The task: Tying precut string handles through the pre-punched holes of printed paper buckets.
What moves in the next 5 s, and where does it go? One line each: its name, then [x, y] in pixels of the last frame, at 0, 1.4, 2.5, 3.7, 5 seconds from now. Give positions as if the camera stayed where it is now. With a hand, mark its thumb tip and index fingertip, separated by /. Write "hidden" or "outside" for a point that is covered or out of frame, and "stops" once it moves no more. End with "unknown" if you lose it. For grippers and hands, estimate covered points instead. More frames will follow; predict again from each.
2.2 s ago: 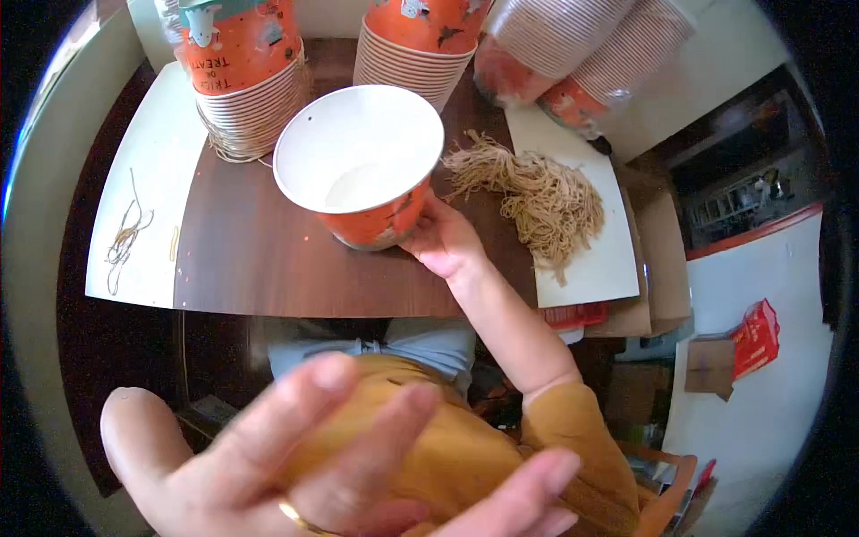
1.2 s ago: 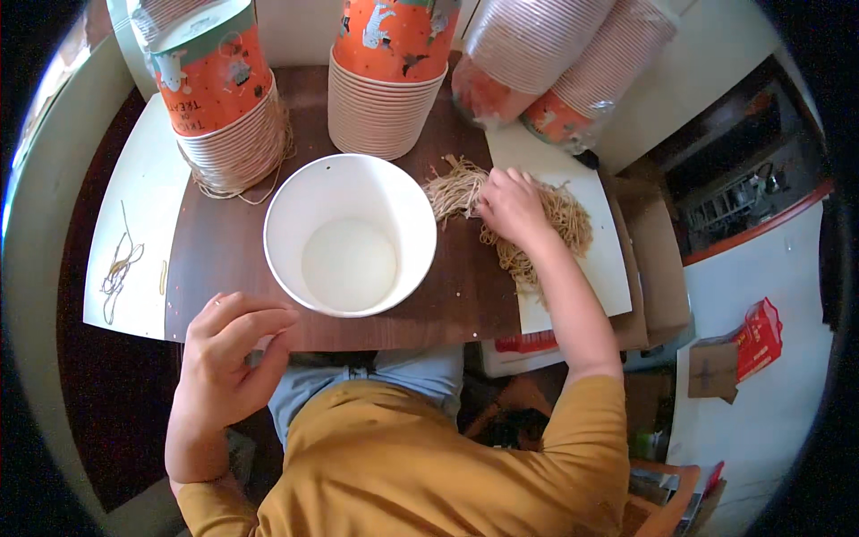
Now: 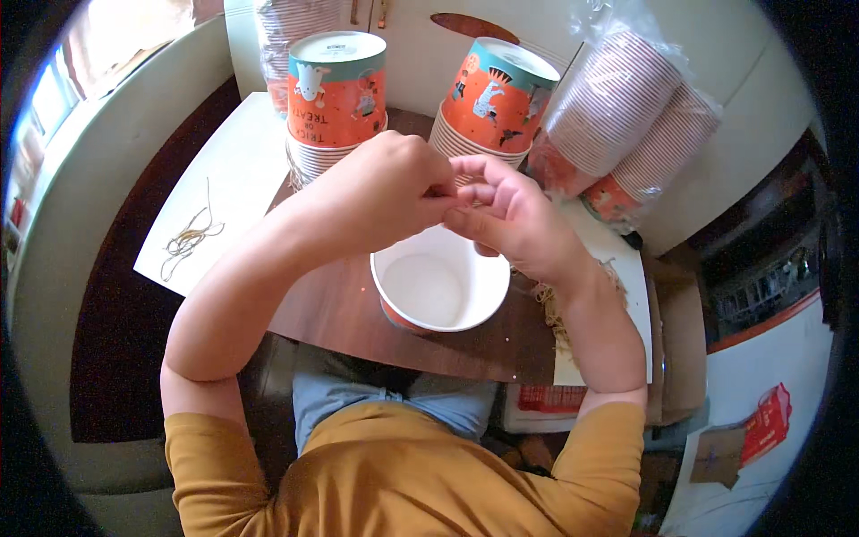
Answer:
orange printed paper bucket: [439, 278] [456, 309] [456, 293] [449, 301] [402, 244]
tan string handle: [454, 192] [417, 262] [420, 273] [374, 266] [371, 305]
left hand: [447, 212]/[436, 201] [390, 263]/[402, 255] [366, 245]/[373, 254] [373, 274]/[384, 273] [361, 311]/[356, 305]
right hand: [447, 219]/[438, 174] [424, 258]/[429, 263] [438, 288]/[444, 283] [396, 293]/[395, 277] [388, 320]/[391, 313]

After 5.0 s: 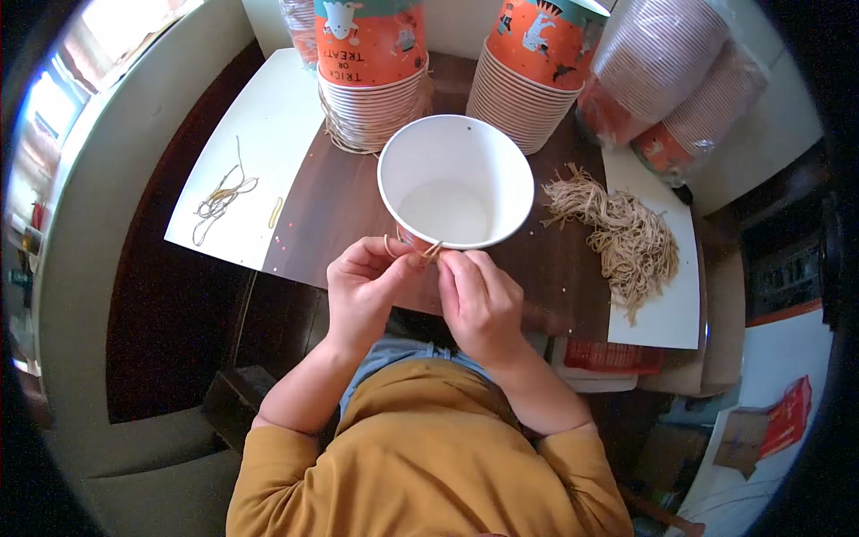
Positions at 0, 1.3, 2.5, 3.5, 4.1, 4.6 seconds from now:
orange printed paper bucket: [454, 184] [385, 180] [363, 186] [465, 225] stops
tan string handle: [423, 251] [392, 258] [363, 263] [465, 246] [500, 221] [473, 249]
left hand: [412, 257]/[406, 251] [399, 268]/[396, 256] [377, 278]/[374, 267] [256, 133]/[275, 124] [444, 150]/[444, 130] [416, 182]/[418, 162]
right hand: [442, 266]/[445, 257] [424, 248]/[407, 250] [387, 270]/[383, 254] [547, 260]/[529, 201] [465, 167]/[447, 161] [425, 186]/[418, 182]

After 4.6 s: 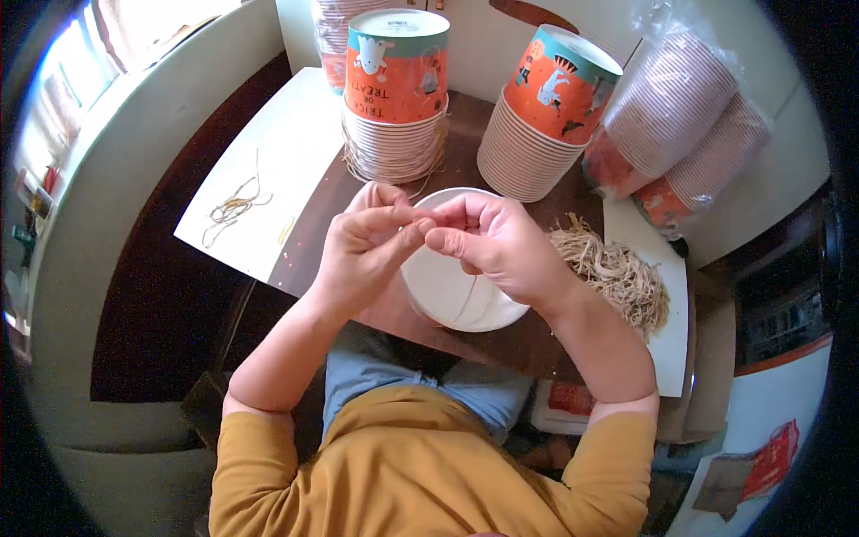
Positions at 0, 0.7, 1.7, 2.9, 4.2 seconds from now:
orange printed paper bucket: [462, 268] [465, 266] [458, 257] [463, 257] [350, 220]
tan string handle: [468, 290] [426, 237] [408, 250] [404, 285] [337, 237]
left hand: [423, 224]/[427, 205] [392, 240]/[402, 223] [351, 268]/[352, 273] [402, 300]/[406, 293] [356, 293]/[352, 288]
right hand: [430, 230]/[424, 224] [423, 242]/[431, 249] [410, 341]/[438, 271] [425, 297]/[423, 284] [380, 293]/[365, 283]

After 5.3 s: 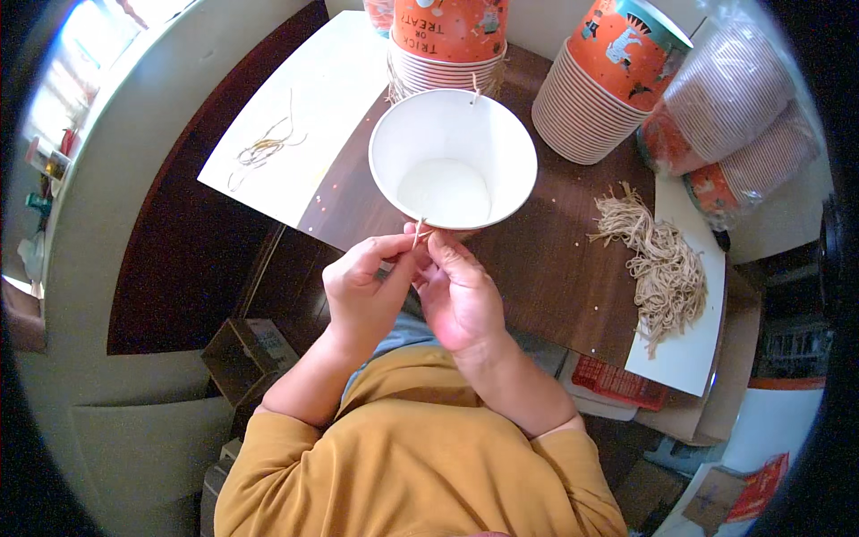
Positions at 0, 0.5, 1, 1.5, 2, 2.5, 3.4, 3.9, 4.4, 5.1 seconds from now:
orange printed paper bucket: [452, 161] [442, 160] [430, 157] [467, 145] [456, 165] [398, 165] outside outside [452, 2] [452, 2]
orange printed paper bucket: [627, 52] [627, 52] [627, 52] [627, 52] [627, 52] [627, 52] [627, 52] [627, 52] [634, 49] outside
tan string handle: [419, 234] [430, 238] [427, 232] [434, 186] [405, 198] [403, 165] hidden hidden hidden hidden
left hand: [411, 250]/[407, 240] [417, 249]/[415, 243] [415, 241]/[412, 240] [421, 228]/[427, 225] [408, 242]/[409, 238] [396, 281]/[394, 285] outside outside [424, 60]/[369, 26] [483, 241]/[488, 226]
right hand: [440, 239]/[422, 226] [456, 236]/[432, 228] [458, 227]/[435, 233] [464, 238]/[480, 212] [432, 240]/[443, 239] [500, 170]/[518, 122] outside outside [567, 24]/[590, 14] unknown

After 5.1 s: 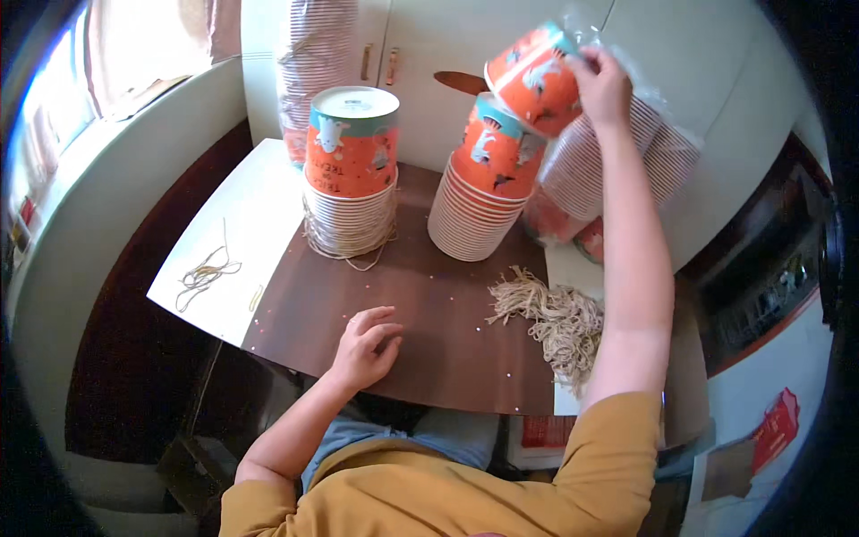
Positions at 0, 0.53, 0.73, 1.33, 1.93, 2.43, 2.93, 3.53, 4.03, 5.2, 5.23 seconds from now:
orange printed paper bucket: [537, 81] [412, 279] [401, 308] [412, 313] [412, 313] [412, 313] [412, 313] [383, 341] [387, 340] [433, 342] [434, 342]
tan string handle: hidden hidden hidden [521, 250] [445, 268] [388, 291] [488, 312] [449, 329] [452, 328] [470, 319] [471, 319]
left hand: [396, 339]/[398, 327] [400, 343]/[399, 331] [394, 365]/[397, 358] [387, 357]/[394, 335] [432, 302]/[429, 291] [374, 299]/[370, 294] [343, 283]/[346, 257] [336, 293]/[333, 288] [338, 293]/[335, 289] [359, 352]/[364, 337] [360, 352]/[365, 337]
right hand: [566, 57]/[579, 53] [488, 299]/[476, 289] [528, 299]/[531, 300] [530, 251]/[531, 250] [460, 262]/[457, 261] [401, 293]/[394, 284] [449, 276]/[450, 273] [438, 328]/[445, 326] [442, 322]/[446, 321] [389, 337]/[389, 335] [389, 337]/[390, 335]

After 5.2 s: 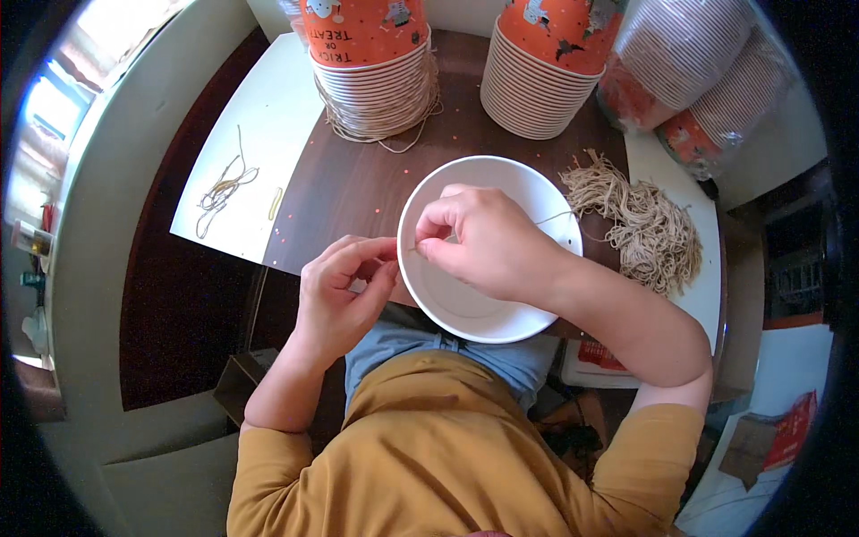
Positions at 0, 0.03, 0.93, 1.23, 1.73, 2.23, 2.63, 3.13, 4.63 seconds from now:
orange printed paper bucket: [487, 251] [488, 251] [484, 238] [472, 207] [451, 197] [452, 196] [449, 196] [452, 198] [337, 197]
tan string handle: [537, 223] [538, 223] [444, 255] [420, 252] [423, 302] [432, 295] [430, 321] [424, 323] [383, 300]
left hand: [391, 266]/[396, 246] [392, 266]/[396, 246] [377, 261]/[377, 261] [366, 276]/[372, 280] [417, 285]/[422, 267] [416, 297]/[427, 276] [414, 298]/[424, 271] [413, 296]/[419, 277] [366, 283]/[361, 272]
right hand: [427, 246]/[428, 242] [428, 246]/[430, 242] [441, 326]/[439, 230] [475, 305]/[482, 271] [432, 315]/[431, 307] [426, 330]/[422, 320] [427, 349]/[443, 316] [449, 294]/[447, 286] [393, 271]/[377, 263]

